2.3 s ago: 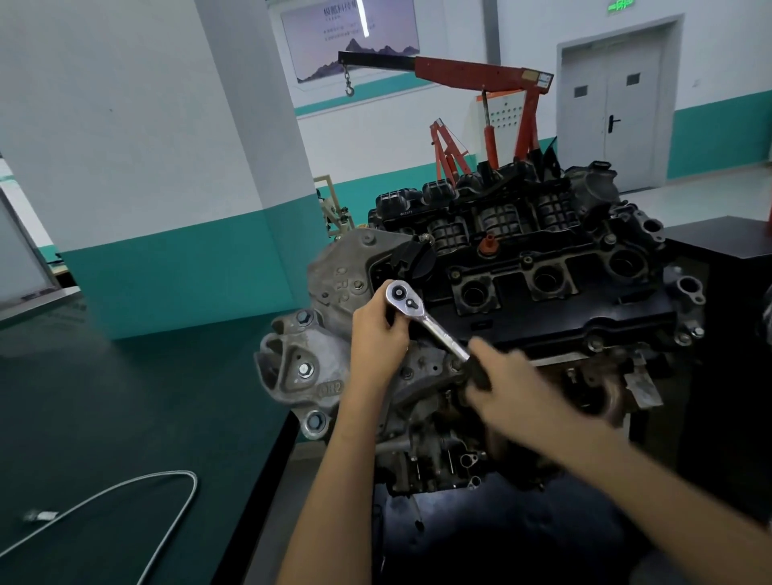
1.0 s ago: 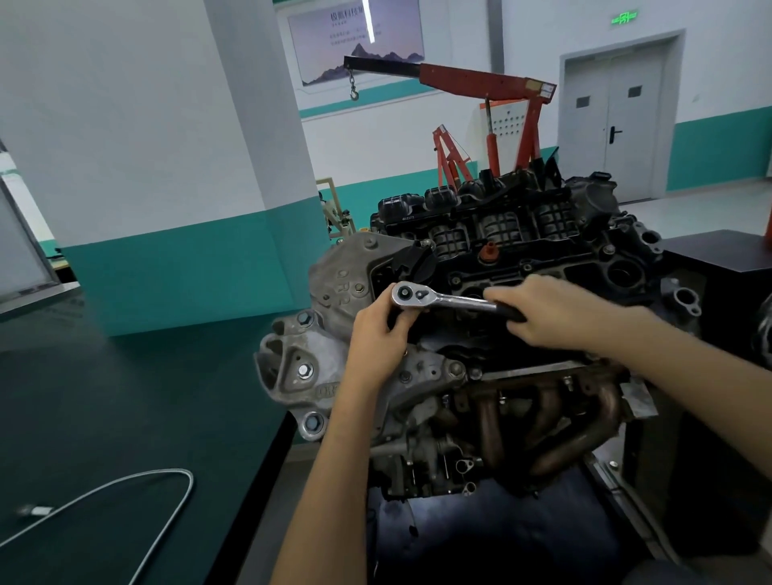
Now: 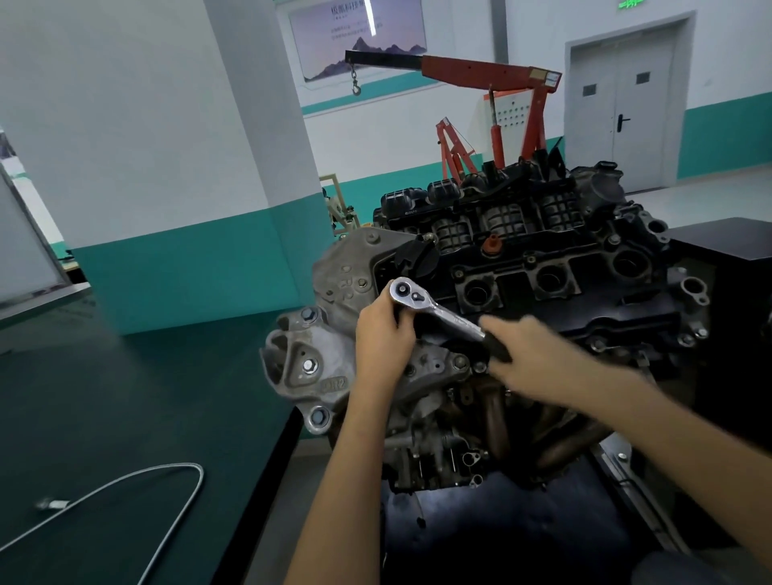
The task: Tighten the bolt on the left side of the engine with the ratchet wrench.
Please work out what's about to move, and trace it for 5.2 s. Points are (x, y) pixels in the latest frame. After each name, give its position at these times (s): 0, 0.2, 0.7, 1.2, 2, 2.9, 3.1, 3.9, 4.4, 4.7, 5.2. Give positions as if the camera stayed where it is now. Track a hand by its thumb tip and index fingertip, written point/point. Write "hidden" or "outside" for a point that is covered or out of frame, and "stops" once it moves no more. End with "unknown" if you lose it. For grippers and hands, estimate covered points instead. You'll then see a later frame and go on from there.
chrome ratchet wrench with black grip: (454, 321) (417, 348) (455, 306) (444, 331) (447, 329) (461, 295) (446, 325) (446, 329) (460, 302) (443, 328) (462, 297)
left hand: (404, 303)/(413, 302) (409, 303)/(421, 301) (410, 298)/(418, 293) (410, 303)/(426, 292) (414, 301)/(426, 291) (413, 296)/(419, 288) (400, 302)/(408, 292) (401, 304)/(411, 297) (414, 297)/(421, 290) (400, 304)/(408, 293) (414, 298)/(422, 291)
right hand: (486, 358)/(481, 347) (418, 410)/(412, 389) (497, 323)/(484, 305) (470, 383)/(455, 372) (475, 377)/(465, 360) (507, 308)/(486, 293) (473, 368)/(476, 355) (472, 374)/(473, 362) (504, 325)/(484, 311) (469, 373)/(469, 360) (506, 310)/(484, 295)

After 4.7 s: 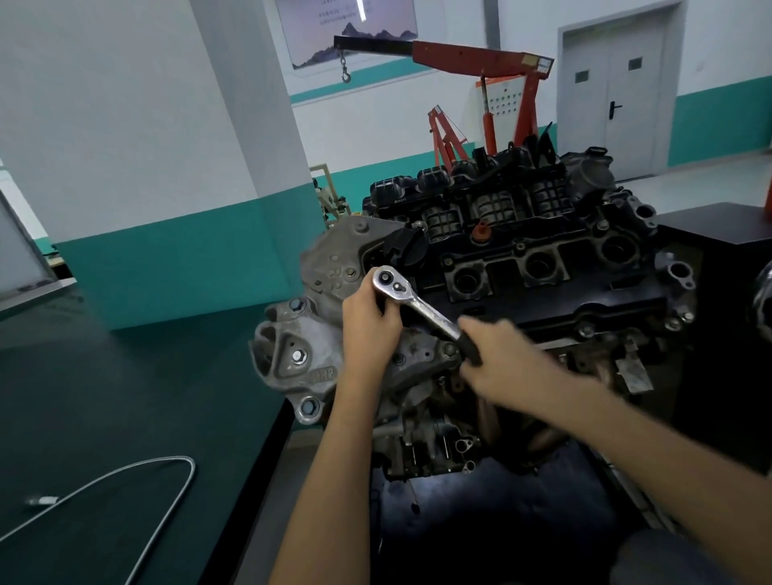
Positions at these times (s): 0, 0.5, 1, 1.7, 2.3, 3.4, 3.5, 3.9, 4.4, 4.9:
chrome ratchet wrench with black grip: (432, 316) (451, 285) (411, 331) (403, 338) (428, 326) (422, 326) (446, 305) (416, 334) (449, 292) (425, 326)
left hand: (389, 292)/(397, 282) (403, 287)/(411, 279) (392, 293)/(405, 284) (399, 290)/(407, 288) (393, 294)/(404, 287) (395, 295)/(409, 278) (402, 291)/(415, 281) (394, 297)/(405, 293) (401, 286)/(411, 282) (399, 294)/(412, 284)
right hand: (458, 360)/(458, 348) (495, 298)/(473, 282) (419, 388)/(411, 370) (401, 399)/(396, 371) (447, 379)/(451, 363) (446, 382)/(430, 364) (485, 340)/(469, 324) (425, 391)/(423, 375) (493, 313)/(477, 295) (451, 383)/(438, 365)

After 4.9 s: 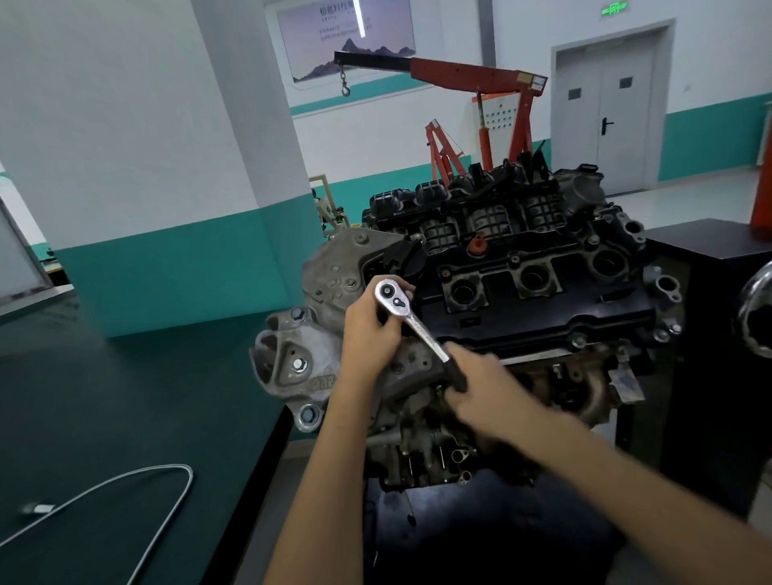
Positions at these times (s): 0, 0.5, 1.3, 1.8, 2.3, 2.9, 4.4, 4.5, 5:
chrome ratchet wrench with black grip: (423, 335) (416, 341) (410, 346) (444, 289) (417, 343) (407, 344) (416, 341) (401, 345) (439, 298)
left hand: (398, 304)/(411, 294) (394, 303)/(404, 298) (397, 302)/(405, 302) (398, 295)/(404, 288) (399, 304)/(409, 290) (391, 305)/(405, 301) (389, 303)/(399, 302) (393, 303)/(401, 301) (391, 297)/(397, 287)
right hand: (449, 391)/(436, 373) (425, 397)/(424, 380) (410, 406)/(409, 391) (488, 295)/(467, 283) (430, 398)/(415, 382) (409, 405)/(406, 388) (427, 400)/(423, 385) (400, 408)/(393, 387) (482, 311)/(466, 300)

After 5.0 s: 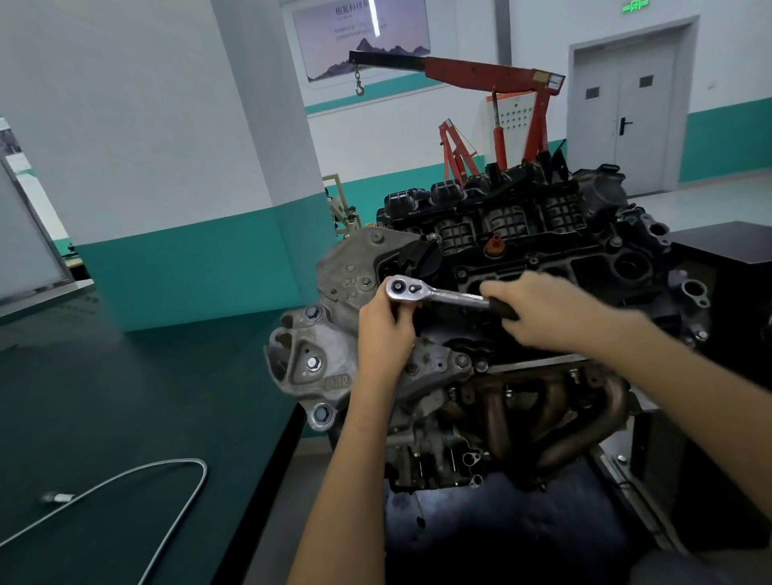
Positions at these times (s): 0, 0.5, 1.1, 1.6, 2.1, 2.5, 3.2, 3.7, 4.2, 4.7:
chrome ratchet wrench with black grip: (455, 299) (450, 328) (413, 348) (455, 304) (458, 321) (441, 336) (450, 328) (461, 308) (417, 348) (457, 312)
left hand: (406, 297)/(413, 288) (412, 303)/(425, 292) (411, 301)/(421, 300) (407, 295)/(411, 286) (414, 303)/(427, 292) (409, 303)/(417, 298) (412, 301)/(422, 302) (417, 297)/(426, 290) (414, 300)/(424, 301) (407, 298)/(414, 288)
right hand: (499, 313)/(483, 302) (479, 377)/(468, 367) (411, 409)/(407, 382) (498, 323)/(487, 303) (493, 362)/(481, 349) (457, 390)/(457, 375) (477, 373)/(470, 350) (505, 338)/(487, 319) (416, 410)/(409, 376) (495, 341)/(486, 323)

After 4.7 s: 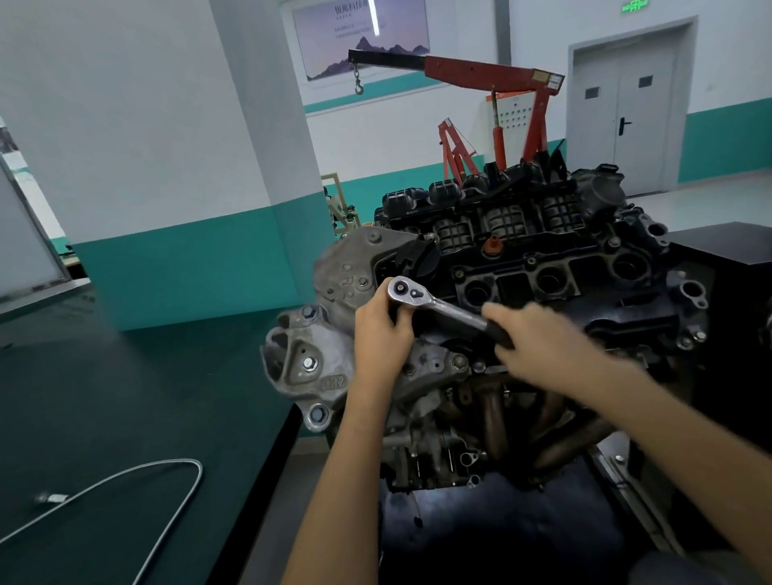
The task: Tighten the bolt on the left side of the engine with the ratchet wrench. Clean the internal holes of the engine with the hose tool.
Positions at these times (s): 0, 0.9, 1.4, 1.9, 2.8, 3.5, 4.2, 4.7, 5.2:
chrome ratchet wrench with black grip: (454, 312) (430, 343) (461, 291) (436, 340) (426, 332) (471, 296) (321, 446) (52, 581) hidden
left hand: (404, 299)/(411, 288) (409, 304)/(420, 301) (413, 297)/(419, 284) (405, 307)/(419, 300) (419, 309)/(413, 286) (416, 295)/(403, 272) (159, 485)/(146, 489) outside unknown
right hand: (492, 342)/(483, 323) (442, 403)/(440, 386) (510, 301)/(485, 289) (455, 396)/(444, 379) (424, 362)/(435, 377) (466, 330)/(487, 357) (287, 514)/(330, 567) outside unknown

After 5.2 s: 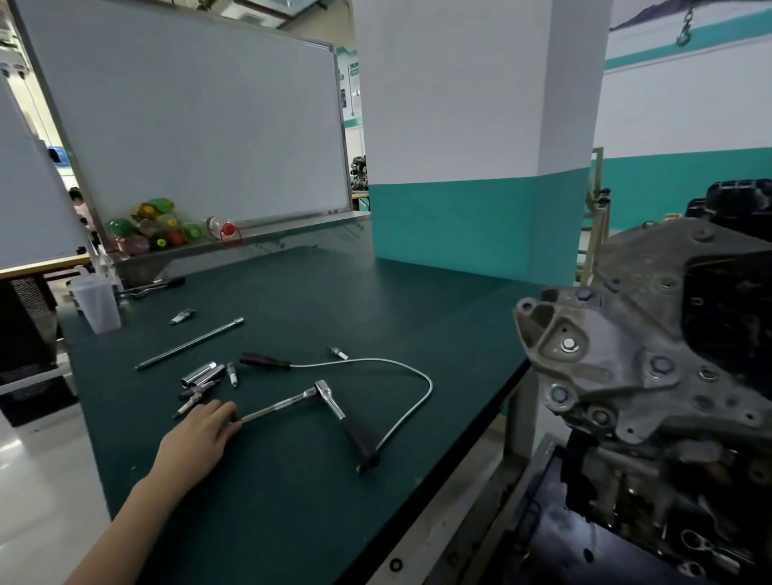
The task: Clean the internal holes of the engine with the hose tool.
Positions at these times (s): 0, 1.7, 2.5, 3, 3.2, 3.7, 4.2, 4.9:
flexible metal hose tool with black handle: (387, 361) hidden outside outside outside outside outside outside

